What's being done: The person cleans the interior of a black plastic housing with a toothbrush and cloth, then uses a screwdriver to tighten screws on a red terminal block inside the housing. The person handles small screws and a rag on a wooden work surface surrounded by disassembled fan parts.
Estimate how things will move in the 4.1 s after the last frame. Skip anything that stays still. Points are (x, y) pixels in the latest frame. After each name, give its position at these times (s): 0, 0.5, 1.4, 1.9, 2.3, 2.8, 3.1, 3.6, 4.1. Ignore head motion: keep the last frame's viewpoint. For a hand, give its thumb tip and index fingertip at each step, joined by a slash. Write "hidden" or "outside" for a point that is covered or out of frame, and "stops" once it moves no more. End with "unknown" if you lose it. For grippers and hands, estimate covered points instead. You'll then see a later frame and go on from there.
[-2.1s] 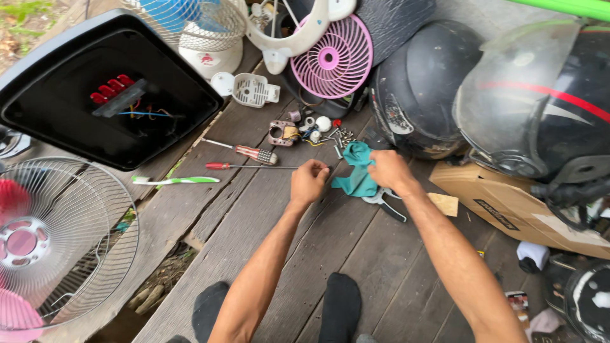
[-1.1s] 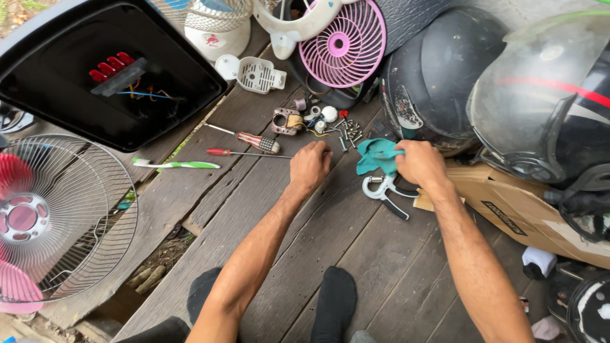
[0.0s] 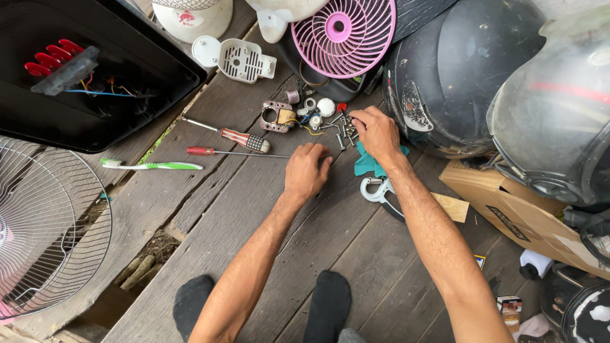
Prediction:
left hand: (329, 159)/(325, 152) (328, 160)/(325, 154) (352, 160)/(356, 131) (342, 160)/(345, 123) (341, 161)/(346, 126) (336, 163)/(342, 131) (333, 164)/(340, 132) (330, 165)/(340, 133) (333, 155)/(336, 132)
right hand: (354, 120)/(351, 112) (355, 115)/(352, 110) (364, 119)/(357, 110) (370, 120)/(363, 112) (368, 117)/(363, 110) (359, 112)/(358, 107) (358, 111)/(357, 108) (359, 109)/(359, 109) (357, 105)/(355, 106)

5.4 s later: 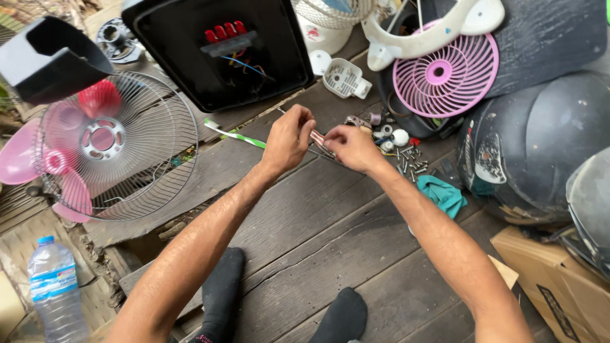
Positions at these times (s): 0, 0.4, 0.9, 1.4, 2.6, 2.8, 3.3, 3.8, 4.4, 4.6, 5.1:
long red-handled screwdriver: (319, 153) (319, 153) (296, 146) (331, 90) outside outside outside outside outside outside (309, 53)
black plastic fan base housing: (224, 50) (224, 50) (224, 50) (224, 50) (224, 50) (224, 50) (224, 50) (224, 50) (224, 50) (224, 50) (251, 50)
left hand: (313, 121)/(308, 119) (284, 132)/(278, 131) (270, 132)/(265, 130) (243, 105)/(240, 105) outside outside outside outside outside outside/(248, 1) (241, 64)/(243, 44)
right hand: (325, 144)/(325, 140) (309, 157)/(308, 151) (305, 155)/(304, 147) (293, 118)/(280, 110) unknown

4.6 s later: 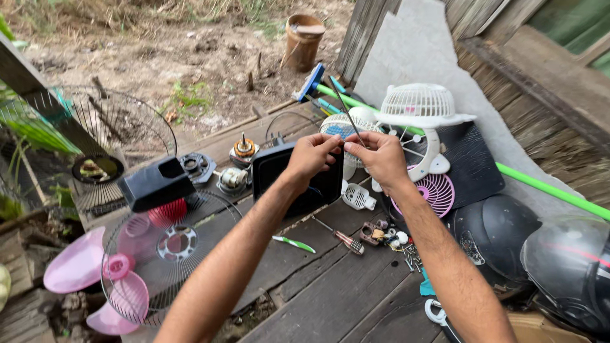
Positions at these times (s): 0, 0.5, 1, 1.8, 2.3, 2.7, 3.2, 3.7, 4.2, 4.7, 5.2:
long red-handled screwdriver: (358, 136) (338, 169) (332, 167) (333, 168) (330, 168) (328, 169) (326, 170) (331, 165) stops
black plastic fan base housing: (291, 181) (306, 165) stops
left hand: (337, 138)/(339, 144) (307, 175)/(311, 164) (306, 167)/(307, 161) (304, 169)/(307, 162) (303, 169)/(306, 163) (306, 168)/(311, 160) stops
right hand: (348, 147)/(348, 142) (330, 173)/(330, 169) (324, 166)/(325, 163) (323, 164)/(324, 162) (321, 165)/(322, 162) (321, 164)/(323, 164) (321, 163)/(321, 166) stops

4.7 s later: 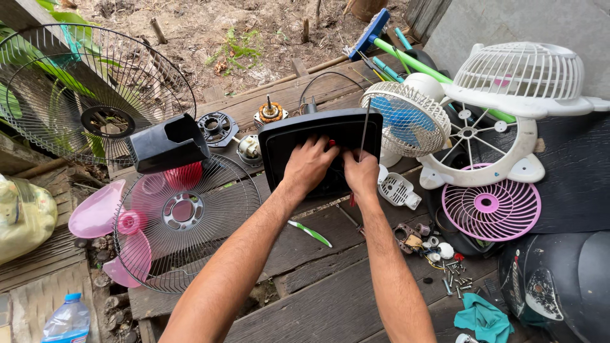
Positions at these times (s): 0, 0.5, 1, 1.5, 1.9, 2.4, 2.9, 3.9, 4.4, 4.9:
long red-handled screwdriver: (361, 152) (360, 152) (361, 152) (350, 152) (346, 160) (364, 162) (364, 164) (364, 160) stops
right hand: (347, 150)/(345, 163) (346, 149)/(343, 160) (346, 150)/(343, 159) (345, 152)/(345, 154) (348, 155)/(348, 150) (344, 154)/(344, 155) (343, 154)/(343, 156) (342, 155)/(341, 154) stops

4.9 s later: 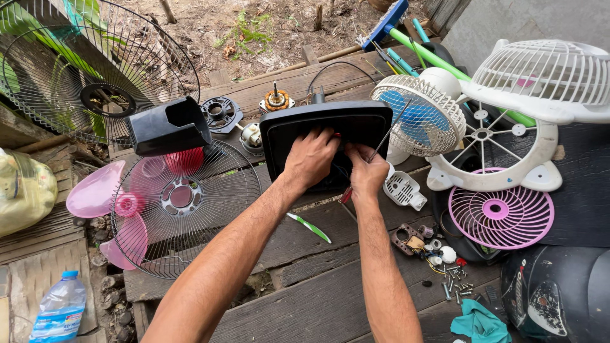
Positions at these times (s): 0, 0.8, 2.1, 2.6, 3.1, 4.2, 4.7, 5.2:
long red-handled screwdriver: (375, 153) (366, 154) (378, 154) (376, 154) (356, 155) (368, 154) (374, 151) (374, 157)
left hand: (325, 152)/(334, 142) (325, 153)/(335, 138) (337, 153)/(340, 143) stops

